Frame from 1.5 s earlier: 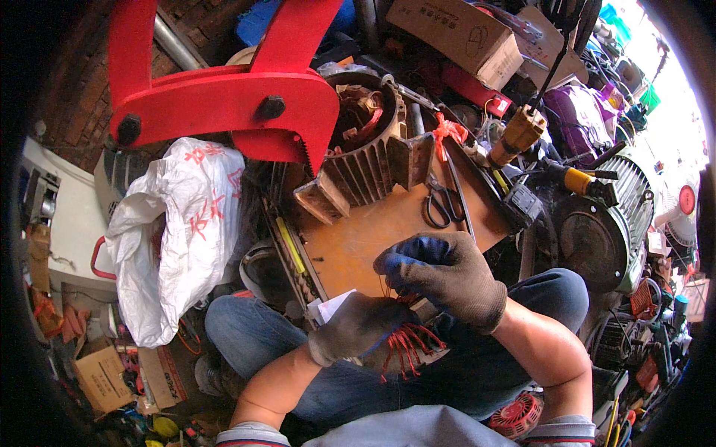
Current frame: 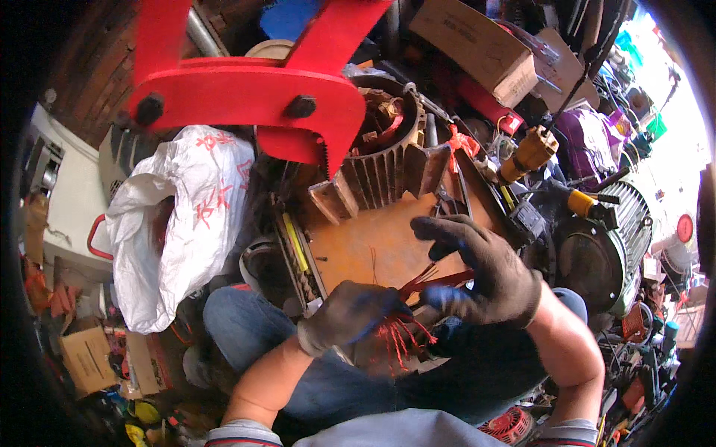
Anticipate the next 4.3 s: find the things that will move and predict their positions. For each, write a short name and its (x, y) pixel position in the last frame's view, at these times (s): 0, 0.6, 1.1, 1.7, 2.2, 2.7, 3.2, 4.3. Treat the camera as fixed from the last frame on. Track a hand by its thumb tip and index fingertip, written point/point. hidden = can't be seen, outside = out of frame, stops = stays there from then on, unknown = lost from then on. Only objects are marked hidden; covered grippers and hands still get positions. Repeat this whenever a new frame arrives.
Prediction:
bundle of copper wire: (401, 315) (348, 268) (386, 287) (390, 274) (399, 305) (380, 259) (382, 273) (390, 293)
left hand: (388, 314)/(393, 298) (386, 307)/(387, 291) (394, 321)/(395, 308) (389, 313)/(395, 303) (395, 302)/(400, 293) (356, 247)/(376, 257) (358, 256)/(373, 262) (383, 281)/(389, 283)
right hand: (430, 296)/(422, 226) (392, 304)/(400, 292) (423, 296)/(418, 299) (416, 281)/(413, 294) (412, 267)/(417, 270) (510, 259)/(480, 254) (396, 337)/(389, 331) (405, 331)/(412, 291)

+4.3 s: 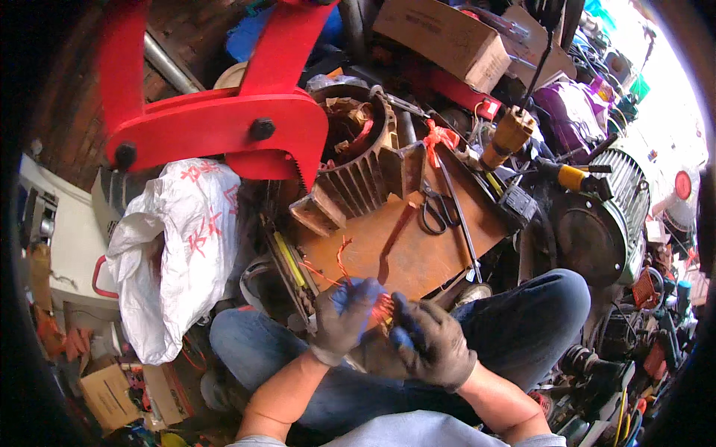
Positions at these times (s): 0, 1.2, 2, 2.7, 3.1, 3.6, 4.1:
bundle of copper wire: (380, 299) (392, 355) (262, 316) (125, 247) hidden hidden hidden
left hand: (372, 288)/(379, 289) (401, 313)/(397, 294) (158, 313)/(134, 294) (113, 297)/(117, 279) (125, 294)/(128, 280) (118, 310)/(99, 301) (424, 292)/(426, 248)
right hand: (400, 335)/(401, 294) (375, 381)/(336, 300) (299, 308)/(260, 291) (129, 242)/(134, 234) (149, 286)/(153, 271) (500, 87)/(485, 94) (489, 124)/(509, 110)

